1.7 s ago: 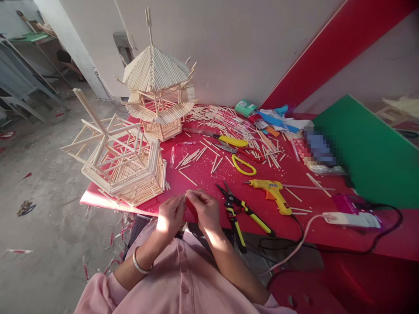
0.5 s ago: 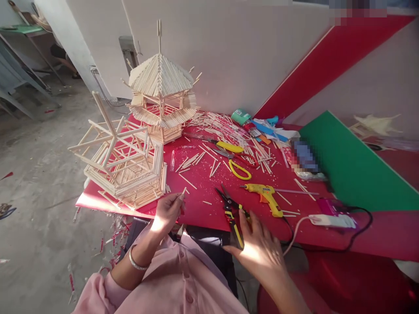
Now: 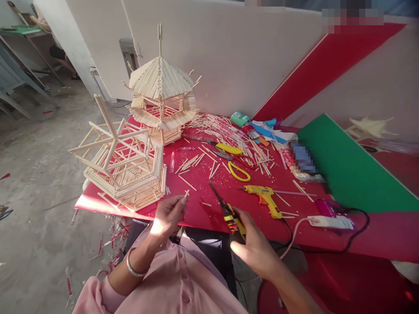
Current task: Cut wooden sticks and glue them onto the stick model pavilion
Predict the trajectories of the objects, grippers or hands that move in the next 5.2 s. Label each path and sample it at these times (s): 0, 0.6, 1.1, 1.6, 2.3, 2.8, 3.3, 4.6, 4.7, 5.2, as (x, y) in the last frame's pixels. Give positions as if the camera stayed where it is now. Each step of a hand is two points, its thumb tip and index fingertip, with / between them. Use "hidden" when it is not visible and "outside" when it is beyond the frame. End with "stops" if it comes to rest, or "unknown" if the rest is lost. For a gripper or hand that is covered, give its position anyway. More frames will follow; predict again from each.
black and yellow cutting pliers: (229, 215) (210, 219) (213, 221) (214, 220) (212, 219) (212, 218) (220, 221) (228, 204) stops
short wooden stick: (185, 196) (192, 202) (196, 204) (198, 205) (198, 204) (196, 202) (190, 203) hidden hidden hidden
left hand: (187, 196)/(189, 205) (192, 205)/(189, 219) (198, 207)/(195, 216) (199, 206)/(194, 219) (199, 205)/(198, 214) (197, 202)/(194, 213) (192, 203)/(193, 209) (170, 211)/(177, 208) (167, 212)/(173, 210) (175, 195)/(178, 196)
right hand: (236, 239)/(229, 209) (224, 239)/(208, 205) (224, 241)/(207, 212) (228, 241)/(209, 210) (227, 240)/(212, 206) (228, 242)/(213, 207) (232, 253)/(210, 229) (189, 181)/(190, 178) (183, 193)/(184, 192) (192, 190)/(189, 191)

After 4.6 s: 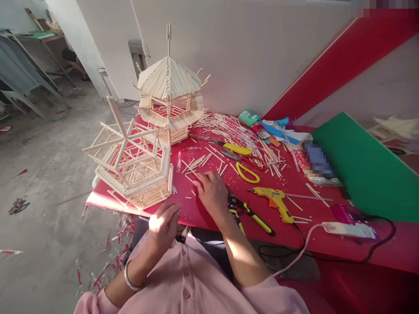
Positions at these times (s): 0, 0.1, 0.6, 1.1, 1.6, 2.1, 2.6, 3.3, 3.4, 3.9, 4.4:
bunch of small cut stick pieces: hidden hidden hidden hidden (184, 202) (185, 201) (190, 205) (189, 206) (186, 208) (175, 208) (178, 207)
left hand: (176, 210)/(183, 208) (173, 211)/(179, 209) (181, 194)/(183, 196) (193, 213)/(195, 216) (188, 202)/(184, 204) (187, 201)/(185, 201) (194, 203)/(191, 205) (193, 207)/(190, 208) (189, 209)/(186, 211) (180, 209)/(176, 210) (182, 208)/(180, 210)
right hand: (195, 181)/(195, 178) (189, 193)/(190, 192) (198, 190)/(195, 191) (198, 208)/(194, 211) (191, 192)/(186, 188) (193, 188)/(190, 187) (191, 199)/(189, 199) (192, 194)/(186, 192) (186, 191)/(181, 188) (177, 191)/(175, 189) (189, 196)/(187, 192)

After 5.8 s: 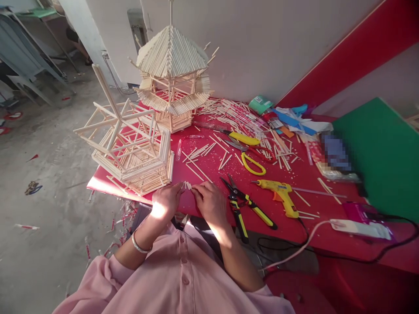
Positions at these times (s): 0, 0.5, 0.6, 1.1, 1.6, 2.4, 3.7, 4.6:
left hand: (181, 188)/(183, 184) (181, 190)/(182, 188) (181, 189)/(183, 189) (184, 188)/(182, 188) (183, 188)/(182, 188) (182, 188)/(183, 189) (173, 190)/(172, 193) (193, 189)/(193, 189)
right hand: (193, 189)/(191, 188) (192, 190)/(190, 187) (192, 190)/(189, 187) (195, 189)/(191, 180) (194, 189)/(189, 183) (196, 191)/(186, 170) (196, 189)/(195, 191) (208, 184)/(208, 185)

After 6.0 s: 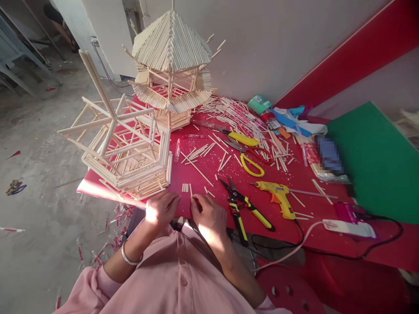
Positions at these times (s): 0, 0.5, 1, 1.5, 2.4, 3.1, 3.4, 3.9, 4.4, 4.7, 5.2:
short wooden stick: (191, 191) (189, 191) (190, 191) (189, 190) (189, 190) (194, 192) (198, 191) (203, 191) (203, 192) (202, 192) (210, 190)
left hand: (177, 196)/(180, 199) (177, 196)/(180, 200) (177, 196)/(180, 200) (177, 197)/(180, 200) (177, 198)/(180, 202) (195, 199)/(197, 197) (200, 196)/(200, 193) (206, 197)/(204, 192) (205, 198)/(203, 194) (203, 196)/(201, 195) (212, 195)/(208, 194)
right hand: (194, 198)/(192, 197) (193, 199)/(191, 197) (190, 197)/(191, 198) (190, 195)/(191, 195) (191, 196)/(191, 196) (197, 196)/(195, 198) (202, 196)/(200, 197) (206, 197)/(202, 198) (206, 198)/(201, 199) (220, 209)/(215, 205) (246, 226)/(255, 201)

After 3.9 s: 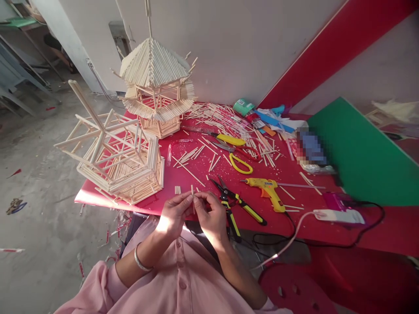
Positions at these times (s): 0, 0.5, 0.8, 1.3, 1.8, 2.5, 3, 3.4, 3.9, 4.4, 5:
black and yellow cutting pliers: (227, 195) (227, 195) (227, 195) (229, 198) (221, 201) (212, 204) (214, 210) (215, 213) (220, 226) (214, 216) (216, 215)
short wooden stick: (192, 191) (192, 192) (191, 192) (198, 189) (200, 185) (200, 190) (200, 195) (199, 197) (194, 201) (184, 202) (172, 201)
left hand: (194, 196)/(194, 192) (194, 197)/(194, 194) (192, 195)/(191, 195) (199, 193)/(197, 193) (201, 188)/(199, 188) (196, 192)/(198, 195) (199, 198)/(197, 206) (200, 201)/(196, 207) (194, 203)/(194, 206) (187, 201)/(187, 205) (176, 201)/(173, 205)
right hand: (195, 197)/(193, 198) (195, 197)/(192, 199) (208, 206)/(205, 203) (240, 223)/(246, 198) (234, 222)/(231, 195) (223, 222)/(219, 193) (228, 231)/(217, 200) (227, 230)/(216, 203) (231, 248)/(210, 224) (228, 234)/(216, 210) (230, 230)/(224, 211)

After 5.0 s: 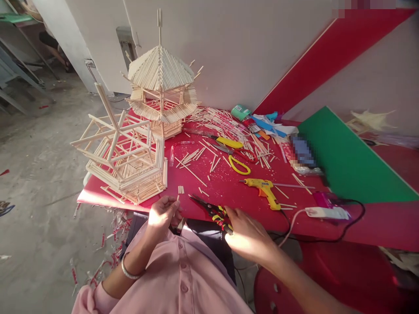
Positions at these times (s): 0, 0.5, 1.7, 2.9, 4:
black and yellow cutting pliers: (217, 214) (221, 193) stops
small cut stick piece: hidden (192, 196) hidden (188, 188) (185, 196)
right hand: (231, 227)/(225, 210) (218, 199)/(222, 191) (191, 187)/(186, 183) (190, 190)/(189, 188) (186, 195)/(184, 197)

